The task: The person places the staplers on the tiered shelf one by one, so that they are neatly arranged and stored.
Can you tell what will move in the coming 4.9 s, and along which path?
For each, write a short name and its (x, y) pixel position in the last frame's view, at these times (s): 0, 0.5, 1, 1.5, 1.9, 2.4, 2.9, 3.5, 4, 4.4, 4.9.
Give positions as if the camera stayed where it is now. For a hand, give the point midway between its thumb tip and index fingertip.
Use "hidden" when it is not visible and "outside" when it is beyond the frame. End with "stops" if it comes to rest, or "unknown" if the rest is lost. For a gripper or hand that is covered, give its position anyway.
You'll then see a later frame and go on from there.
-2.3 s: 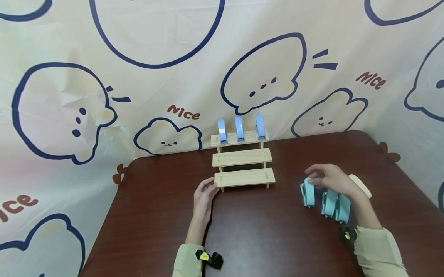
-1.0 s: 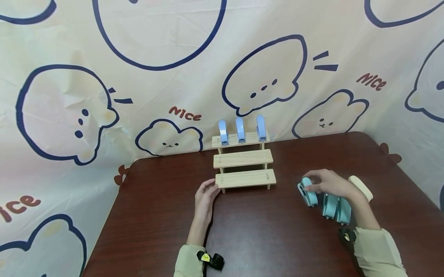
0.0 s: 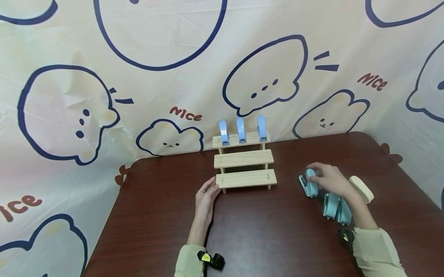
teal mini stapler: (309, 184) (309, 181) (307, 172) (301, 159) (297, 152) (285, 148) (282, 148) (276, 152) (268, 154) stops
right hand: (302, 173) (305, 170) (305, 159) (304, 146) (300, 140) (289, 136) (285, 138) (275, 143) (266, 147) stops

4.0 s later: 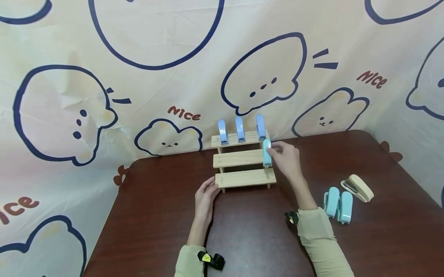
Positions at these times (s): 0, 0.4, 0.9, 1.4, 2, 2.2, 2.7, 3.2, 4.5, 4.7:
right hand: (265, 146) (265, 146) (267, 146) (268, 146) (269, 144) (268, 144) (270, 143) (280, 140) (312, 146) (315, 145)

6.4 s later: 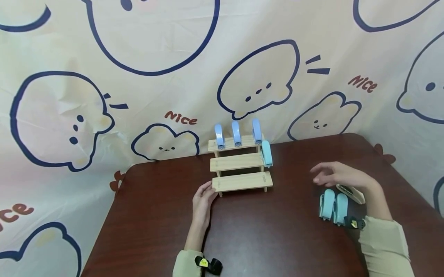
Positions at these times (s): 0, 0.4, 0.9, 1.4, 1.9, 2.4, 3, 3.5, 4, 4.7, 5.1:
teal mini stapler: (327, 204) (327, 204) (328, 206) (323, 198) (322, 195) (322, 192) (320, 190) (320, 190) (320, 190) (320, 190) (320, 185)
right hand: (309, 177) (310, 182) (311, 188) (314, 183) (314, 182) (312, 178) (311, 181) (310, 182) (311, 182) (308, 183) (310, 177)

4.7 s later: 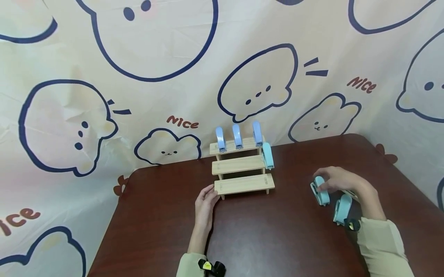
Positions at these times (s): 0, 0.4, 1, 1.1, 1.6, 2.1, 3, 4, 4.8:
teal mini stapler: (321, 191) (321, 187) (318, 178) (318, 177) (315, 173) (315, 171) (316, 169) stops
right hand: (310, 184) (311, 179) (311, 168) (311, 167) (309, 163) (310, 161) (312, 160) (313, 157) (313, 155)

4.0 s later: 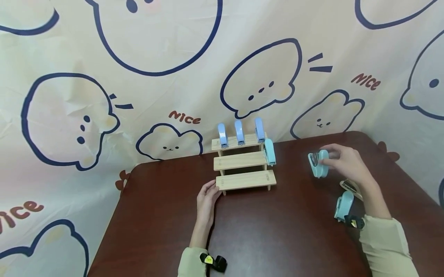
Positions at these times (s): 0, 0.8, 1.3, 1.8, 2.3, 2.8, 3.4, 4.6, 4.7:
teal mini stapler: (319, 165) (319, 163) (316, 160) (310, 155) (302, 151) (296, 149) (288, 148) (266, 145) (265, 145)
right hand: (315, 155) (315, 153) (314, 149) (310, 143) (304, 139) (298, 137) (289, 135) (266, 134) (265, 135)

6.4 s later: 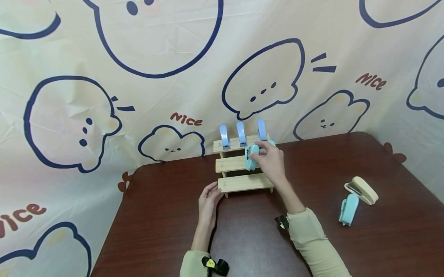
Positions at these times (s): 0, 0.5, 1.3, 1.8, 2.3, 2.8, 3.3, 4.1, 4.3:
right hand: (247, 149) (246, 151) (242, 154) (244, 153) (244, 152) (250, 150) (270, 147) (304, 152) (311, 160)

